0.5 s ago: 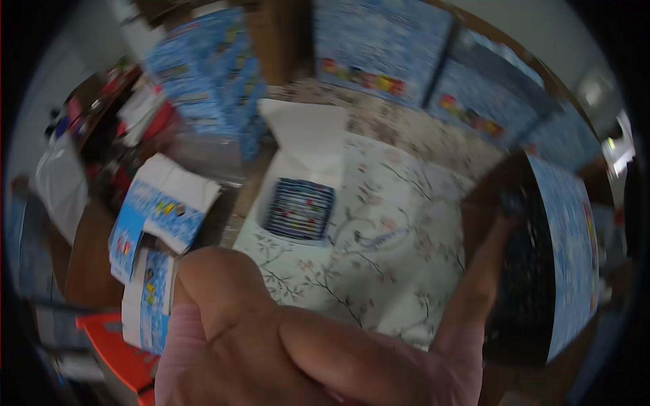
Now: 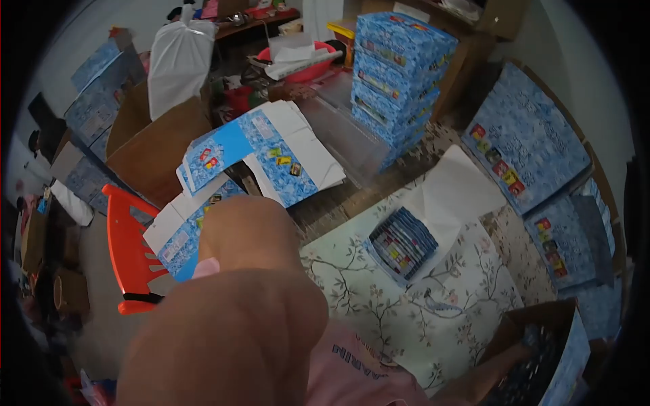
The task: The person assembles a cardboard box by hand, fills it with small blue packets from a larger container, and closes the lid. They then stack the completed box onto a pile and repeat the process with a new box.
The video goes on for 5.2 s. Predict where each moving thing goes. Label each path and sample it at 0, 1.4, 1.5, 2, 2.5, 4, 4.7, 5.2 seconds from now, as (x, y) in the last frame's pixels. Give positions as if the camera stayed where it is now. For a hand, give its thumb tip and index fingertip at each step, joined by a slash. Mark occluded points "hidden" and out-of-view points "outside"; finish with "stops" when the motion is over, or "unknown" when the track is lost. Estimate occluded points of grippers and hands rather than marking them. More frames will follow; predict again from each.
blue and white cardboard box with lid: (405, 244) (405, 244) (405, 244) (405, 244) (405, 244) (411, 294) stops
small blue packet: hidden (505, 323) (503, 319) (437, 338) hidden hidden hidden hidden
left hand: (341, 276)/(361, 236) (397, 342)/(425, 318) (396, 343)/(424, 320) (393, 342)/(430, 313) (400, 347)/(432, 309) (393, 263)/(406, 246) (408, 266)/(412, 251) (447, 299)/(434, 277)
right hand: (522, 322)/(522, 314) (497, 331)/(488, 331) (503, 324)/(494, 326) (438, 346)/(443, 340) (404, 357)/(434, 343) (446, 311)/(443, 320) (453, 277)/(456, 277) (478, 369)/(478, 371)

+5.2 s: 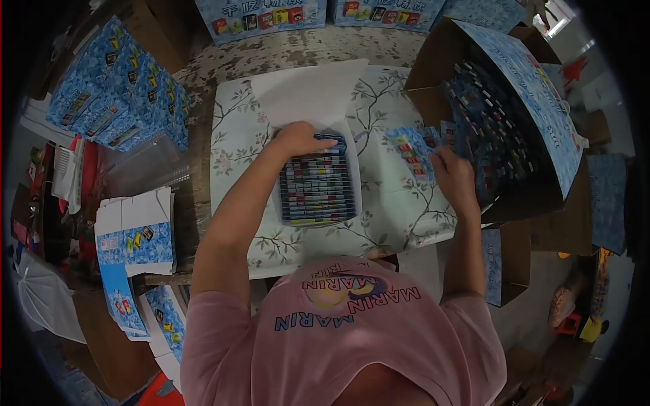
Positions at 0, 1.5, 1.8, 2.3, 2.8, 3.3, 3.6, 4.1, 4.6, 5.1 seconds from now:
small blue packet: (412, 152) (300, 132) (295, 124) hidden hidden hidden hidden hidden hidden hidden
small blue packet: hidden (438, 151) (438, 151) (405, 161) (337, 124) (301, 136) hidden hidden hidden hidden
left hand: (335, 145)/(307, 146) (322, 173)/(318, 143) (321, 172)/(316, 147) (339, 188)/(328, 153) (322, 162)/(301, 138) (277, 166)/(266, 151) (270, 160)/(264, 153) (302, 178)/(289, 163) (276, 140)/(276, 127) (297, 229)/(300, 201)
right hand: (434, 155)/(437, 156) (323, 133)/(322, 127) (320, 133)/(318, 127) (415, 156)/(418, 158) (370, 124)/(374, 122) (319, 134)/(318, 135) (353, 136)/(359, 127) (335, 171)/(345, 156) (339, 124)/(337, 112) (339, 229)/(333, 199)

